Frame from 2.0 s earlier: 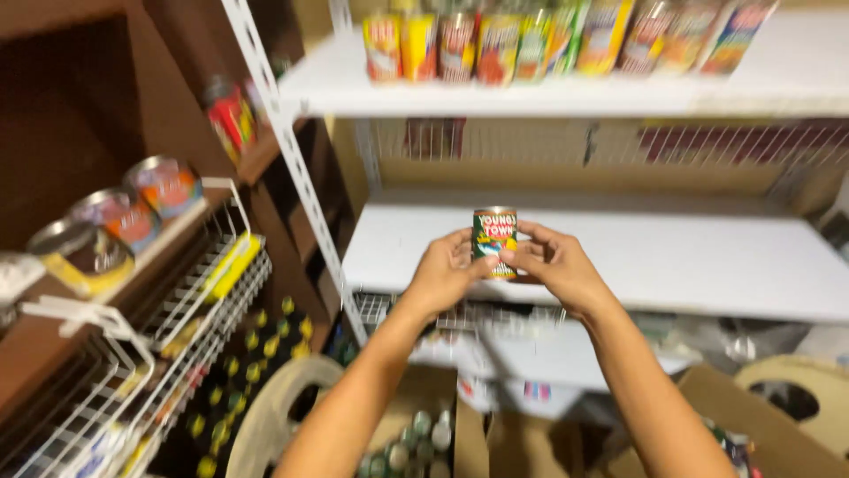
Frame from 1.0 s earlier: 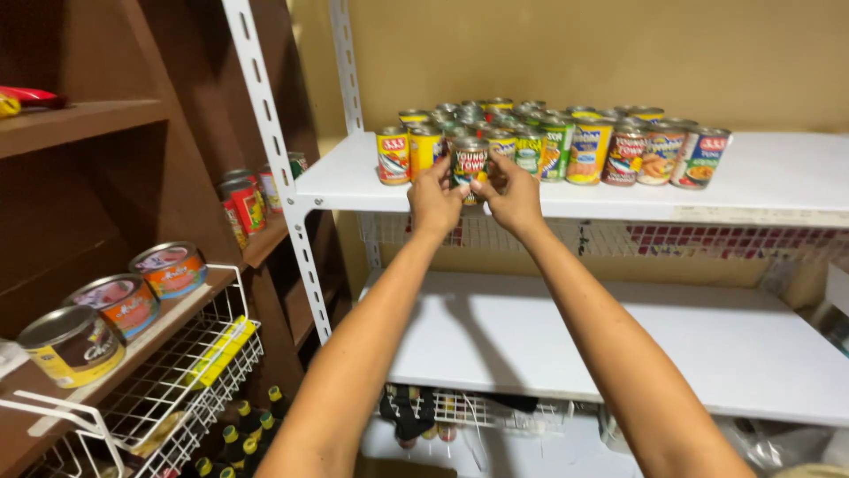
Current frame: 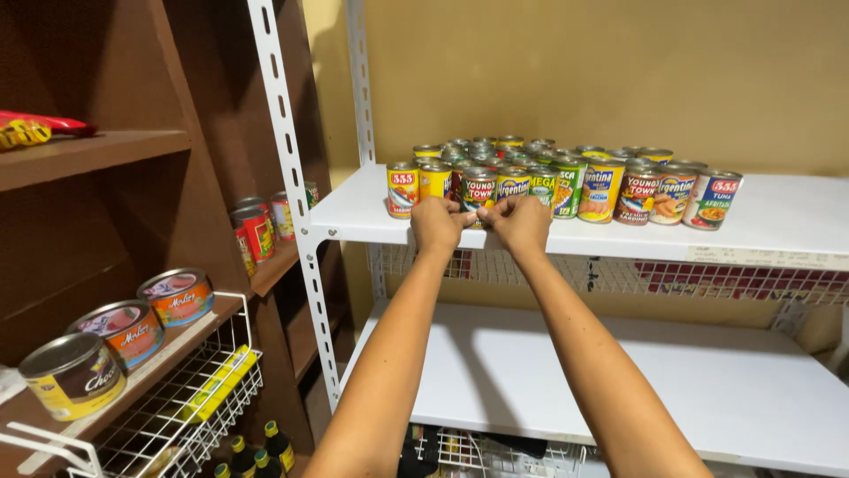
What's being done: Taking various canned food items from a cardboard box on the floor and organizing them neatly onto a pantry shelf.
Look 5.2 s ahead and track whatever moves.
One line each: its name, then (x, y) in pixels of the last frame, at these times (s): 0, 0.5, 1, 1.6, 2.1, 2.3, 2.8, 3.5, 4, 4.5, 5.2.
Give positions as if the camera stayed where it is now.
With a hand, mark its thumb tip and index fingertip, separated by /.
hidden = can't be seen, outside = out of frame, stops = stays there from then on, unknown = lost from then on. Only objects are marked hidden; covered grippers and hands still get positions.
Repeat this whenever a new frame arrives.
green Young's Town sardine can: (479, 194) (479, 192) (501, 181) stops
white Century Tuna can: hidden hidden hidden hidden hidden hidden hidden outside outside (443, 436) (487, 231)
left hand: (475, 216)/(456, 207) (473, 213)/(457, 212) (436, 311)/(430, 292) outside outside outside outside outside outside (442, 475)/(445, 448) (483, 262)/(482, 246)
right hand: (481, 209)/(495, 215) (481, 210)/(495, 215) (477, 283)/(483, 266) outside outside outside outside outside outside (458, 452)/(450, 445) (488, 253)/(489, 245)

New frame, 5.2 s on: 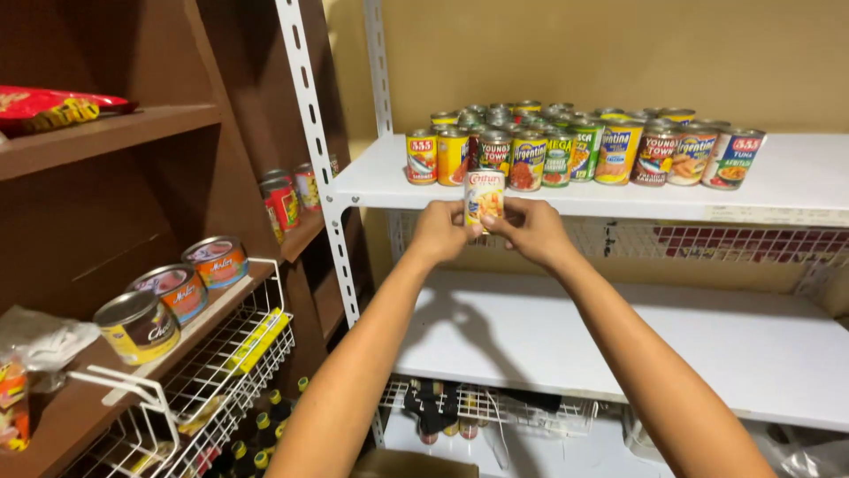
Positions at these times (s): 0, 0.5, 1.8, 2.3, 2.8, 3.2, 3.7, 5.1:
white Century Tuna can: (484, 200) (470, 173) (468, 165) (468, 163) (468, 163) (467, 161) (468, 154) hidden
left hand: (480, 229)/(480, 214) (465, 198)/(454, 174) (456, 184)/(449, 182) (461, 179)/(448, 167) (465, 184)/(448, 174) (464, 179)/(450, 173) (463, 178)/(451, 166) outside
right hand: (485, 220)/(486, 213) (471, 192)/(478, 174) (465, 189)/(487, 188) (469, 182)/(486, 182) (474, 178)/(489, 177) (472, 174)/(489, 177) (474, 169)/(495, 175) outside

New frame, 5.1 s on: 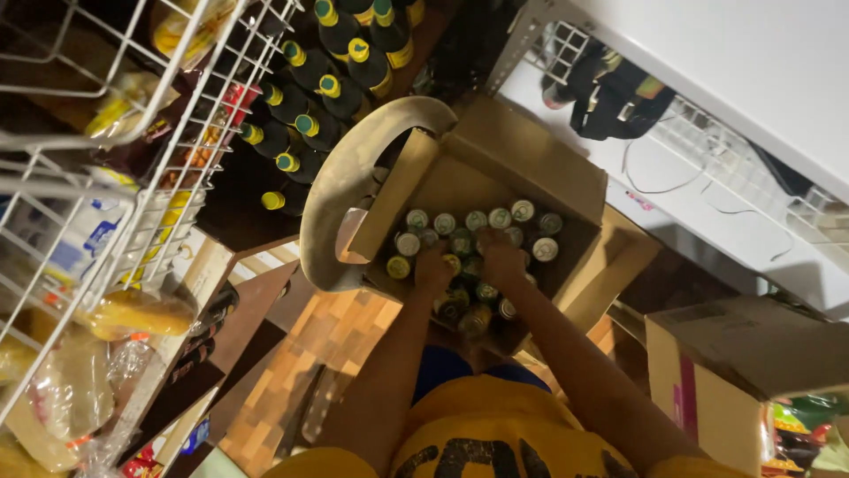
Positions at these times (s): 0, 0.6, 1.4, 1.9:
green and yellow Mega can: hidden (463, 245) (539, 196) outside
left hand: (449, 263)/(447, 245) (461, 268)/(453, 234) (534, 230)/(522, 178) outside
right hand: (476, 264)/(482, 229) (457, 268)/(463, 233) (544, 210)/(555, 165) outside

